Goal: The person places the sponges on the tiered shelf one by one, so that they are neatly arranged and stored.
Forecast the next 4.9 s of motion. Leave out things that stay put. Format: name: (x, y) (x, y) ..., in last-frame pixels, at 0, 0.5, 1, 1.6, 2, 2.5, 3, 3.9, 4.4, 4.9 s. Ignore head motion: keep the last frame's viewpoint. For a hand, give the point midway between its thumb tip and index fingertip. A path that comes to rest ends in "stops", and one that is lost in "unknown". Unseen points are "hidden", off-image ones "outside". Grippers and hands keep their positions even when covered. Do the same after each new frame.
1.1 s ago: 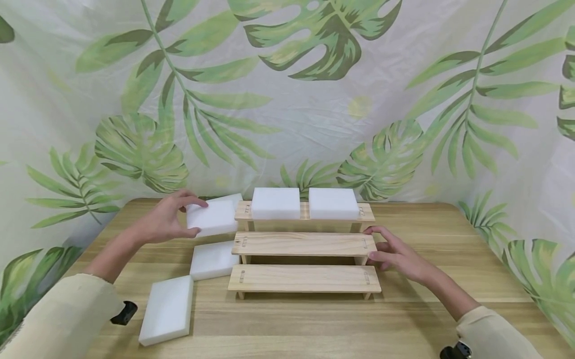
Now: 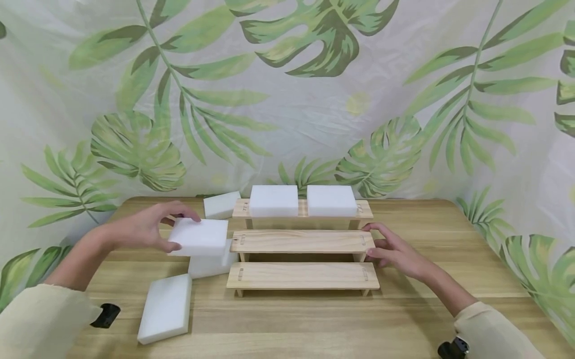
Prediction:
white rectangular sponge: (199, 236) (209, 239) (226, 243) (252, 241) (266, 242) (266, 240) (271, 244) (297, 248) (306, 247) (315, 243)
left hand: (183, 235) (192, 237) (211, 240) (235, 238) (248, 239) (248, 237) (252, 240) (276, 244) (285, 245) (292, 245)

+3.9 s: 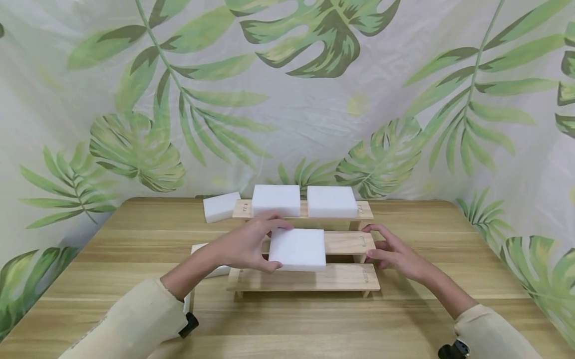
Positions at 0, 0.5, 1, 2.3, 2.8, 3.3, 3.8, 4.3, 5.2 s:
white rectangular sponge: (297, 249) (306, 248) (316, 244) (330, 245) (329, 245) (329, 244) (333, 240) (336, 237) (336, 236)
left hand: (277, 245) (285, 246) (293, 247) (305, 247) (300, 246) (300, 246) (305, 243) stops

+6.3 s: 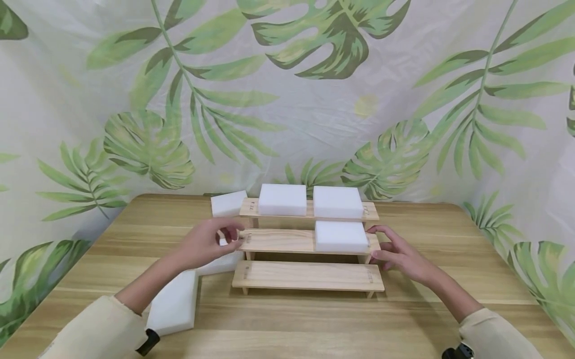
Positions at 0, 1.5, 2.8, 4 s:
white rectangular sponge: (220, 262) (221, 253) (203, 233) (212, 232)
left hand: (233, 238) (205, 254) (186, 237) (192, 235)

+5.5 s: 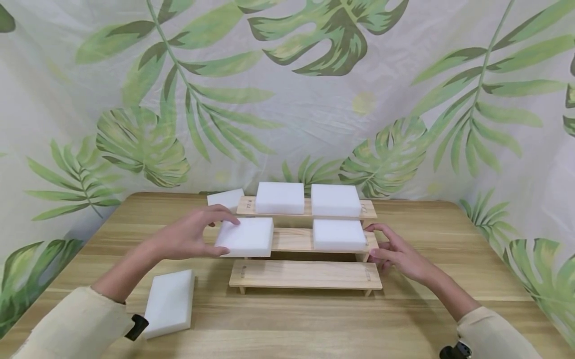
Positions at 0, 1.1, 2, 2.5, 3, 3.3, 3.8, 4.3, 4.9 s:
white rectangular sponge: (245, 237) (263, 239) (274, 239) (275, 239) (276, 237) stops
left hand: (225, 238) (244, 239) (253, 240) (252, 242) (249, 242) (249, 240) (251, 237) stops

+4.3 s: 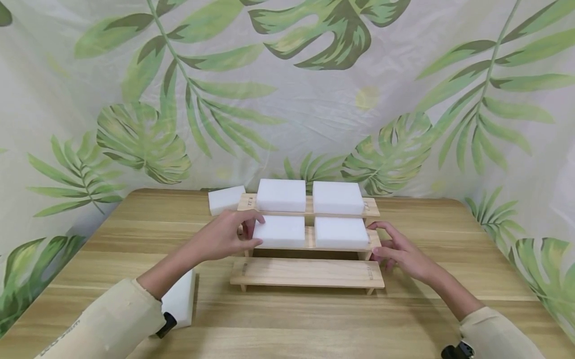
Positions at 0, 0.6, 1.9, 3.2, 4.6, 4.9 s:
white rectangular sponge: (179, 301) (179, 301) (179, 301) (199, 262) (195, 255) (196, 260)
left hand: (252, 234) (252, 234) (191, 254) (187, 248) (180, 254) (178, 257)

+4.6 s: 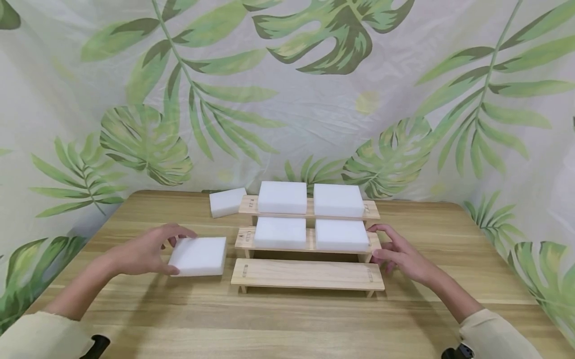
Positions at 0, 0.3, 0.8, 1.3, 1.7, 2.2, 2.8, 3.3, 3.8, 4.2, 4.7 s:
white rectangular sponge: (198, 255) (199, 261) (201, 267) (212, 269) (222, 270) (242, 273) (265, 278) (281, 280) (294, 283) (304, 278) (320, 280)
left hand: (181, 255) (180, 258) (181, 262) (190, 264) (201, 266) (220, 270) (244, 277) (258, 280) (271, 280) (280, 278) (294, 280)

